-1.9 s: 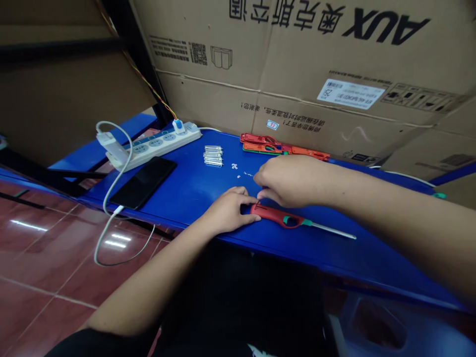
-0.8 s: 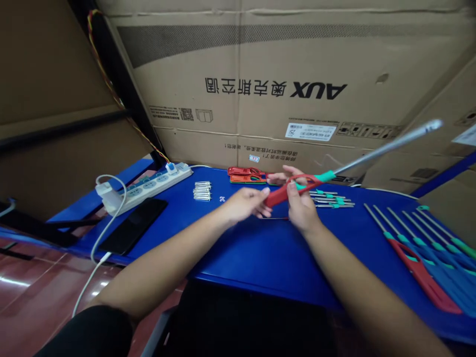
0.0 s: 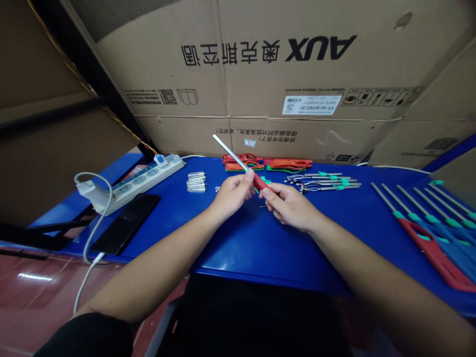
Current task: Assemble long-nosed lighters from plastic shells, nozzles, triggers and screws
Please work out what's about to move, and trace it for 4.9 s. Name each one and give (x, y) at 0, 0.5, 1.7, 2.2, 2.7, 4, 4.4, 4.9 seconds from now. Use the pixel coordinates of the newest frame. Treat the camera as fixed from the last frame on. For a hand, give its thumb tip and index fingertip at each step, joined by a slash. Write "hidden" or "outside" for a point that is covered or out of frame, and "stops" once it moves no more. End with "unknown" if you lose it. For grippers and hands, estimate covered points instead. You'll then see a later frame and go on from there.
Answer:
red long-nosed lighter: (257, 181) (249, 185) (418, 247) (423, 249) (431, 251) stops
orange lighter shell half: hidden hidden hidden hidden hidden hidden (241, 166) (256, 231)
orange lighter shell half: hidden hidden hidden hidden hidden (283, 162) (293, 154) (291, 161)
metal nozzle with wires and teal collar: hidden hidden hidden hidden (333, 182) (336, 209) stops
left hand: (257, 170)/(255, 195) (250, 168)/(247, 193) (272, 193)/(253, 209) (254, 177)/(242, 193) (273, 212)/(275, 205) (233, 176)/(234, 170) (230, 169)/(231, 171) (232, 233)/(234, 239)
right hand: (261, 189)/(260, 198) (258, 205)/(253, 184) (414, 261)/(420, 249) (371, 203)/(375, 196) (332, 188)/(328, 187) (293, 166)/(297, 163) (307, 157)/(307, 158) (305, 166)/(305, 166)

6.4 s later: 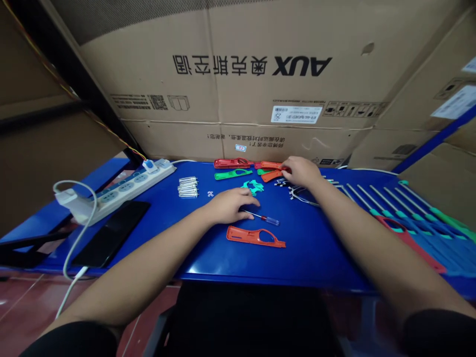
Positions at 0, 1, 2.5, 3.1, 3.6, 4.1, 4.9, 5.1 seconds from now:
small screwdriver: (261, 217) (258, 203) stops
orange lighter shell half: (255, 237) (255, 237) (262, 238) (264, 238) stops
metal nozzle with wires and teal collar: hidden (329, 201) (288, 245) (285, 246) (290, 238) (296, 239) stops
left hand: (253, 219)/(257, 209) (251, 201)/(250, 203) (268, 255)/(275, 249) (267, 243)/(266, 244) (272, 243)/(273, 240) (276, 243)/(279, 243) (272, 240)/(275, 241) (273, 240)/(274, 242)
right hand: (281, 172)/(282, 171) (317, 182)/(318, 182) (291, 244)/(281, 241) (288, 247)/(280, 246) (293, 244)/(287, 238) (290, 242)/(283, 237) stops

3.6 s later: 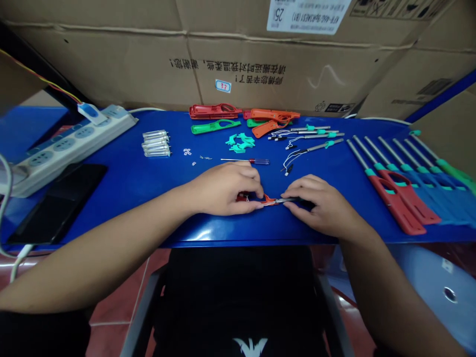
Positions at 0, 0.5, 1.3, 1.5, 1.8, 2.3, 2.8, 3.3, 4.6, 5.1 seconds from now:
orange lighter shell half: (257, 200) (258, 201) (258, 199) (257, 199) (258, 202) (255, 200) (255, 201) (246, 200) (247, 202) (248, 205)
left hand: (262, 206)/(263, 202) (267, 205)/(270, 204) (262, 202)/(266, 203) (263, 202)/(265, 203) (262, 207)/(263, 206) (260, 205)/(264, 200) (260, 205)/(262, 202) (245, 216)/(244, 208) (244, 204)/(251, 197) (245, 207)/(250, 207)
right hand: (286, 204)/(280, 199) (284, 203)/(275, 198) (280, 202)/(270, 198) (281, 201)/(271, 200) stops

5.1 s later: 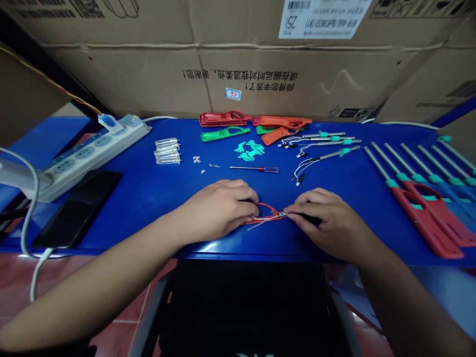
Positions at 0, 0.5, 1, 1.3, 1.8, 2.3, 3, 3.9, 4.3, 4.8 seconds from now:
orange lighter shell half: (257, 214) (254, 215) (250, 215) (250, 217) (249, 217) (248, 217) (250, 215) (245, 216) stops
left hand: (255, 219)/(259, 218) (249, 214)/(254, 213) (243, 211)/(246, 214) (242, 211)/(244, 216) (242, 212)/(240, 214) (243, 210)/(234, 208) (244, 225)/(254, 220) (239, 225)/(245, 226) stops
right hand: (291, 213)/(282, 213) (292, 213)/(281, 213) (291, 214)/(280, 212) (290, 211)/(280, 212) (289, 211)/(279, 210) (288, 213)/(279, 212) (286, 220)/(277, 212) (273, 223)/(265, 225) stops

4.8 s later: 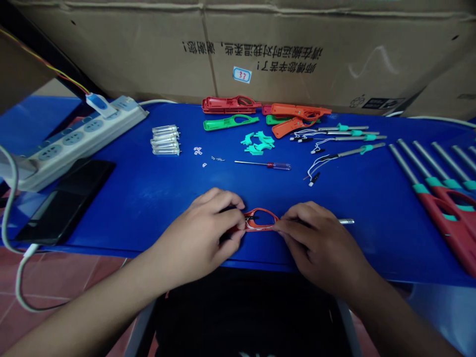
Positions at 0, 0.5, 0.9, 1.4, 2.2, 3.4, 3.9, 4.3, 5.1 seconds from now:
orange lighter shell half: (251, 221) (254, 221) (254, 221) (254, 221) (252, 222) (254, 221) (254, 221) (254, 221) (253, 206)
left hand: (242, 231)/(247, 231) (255, 234)/(265, 233) (254, 234)/(264, 232) (255, 234)/(263, 232) (250, 236)/(259, 233) (251, 234)/(256, 234) (252, 234)/(259, 234) (251, 234)/(256, 234) (219, 112)/(217, 114)
right hand: (284, 231)/(271, 229) (285, 233)/(271, 229) (279, 236)/(266, 231) (282, 233)/(267, 229) (273, 233)/(266, 232) (265, 229)/(265, 231) (266, 227)/(265, 231) (264, 230)/(259, 232) (280, 197)/(274, 185)

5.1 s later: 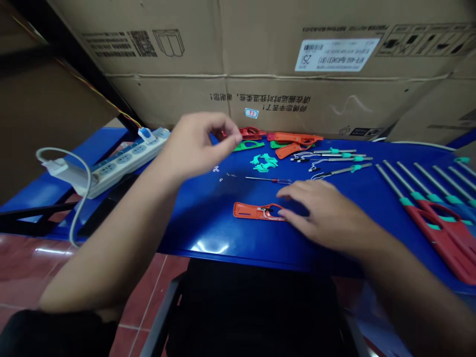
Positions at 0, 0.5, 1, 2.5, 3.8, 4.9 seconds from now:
orange lighter shell half: (262, 212) (262, 212) (262, 212) (272, 212) (266, 211) (263, 214)
metal nozzle with wires and teal collar: (313, 221) (314, 215) (314, 215) (303, 216) (302, 210) hidden
teal plastic trigger: hidden hidden (275, 186) (280, 212) (276, 210) (274, 213)
left hand: (239, 144)/(236, 144) (255, 170)/(254, 169) (268, 187)/(266, 188) (270, 219)/(275, 225) (263, 219)/(273, 215) (261, 224)/(275, 222)
right hand: (282, 204)/(278, 195) (296, 170)/(292, 169) (286, 193)/(283, 195) (292, 217)/(298, 225) (290, 212)/(291, 220) (286, 219)/(291, 226)

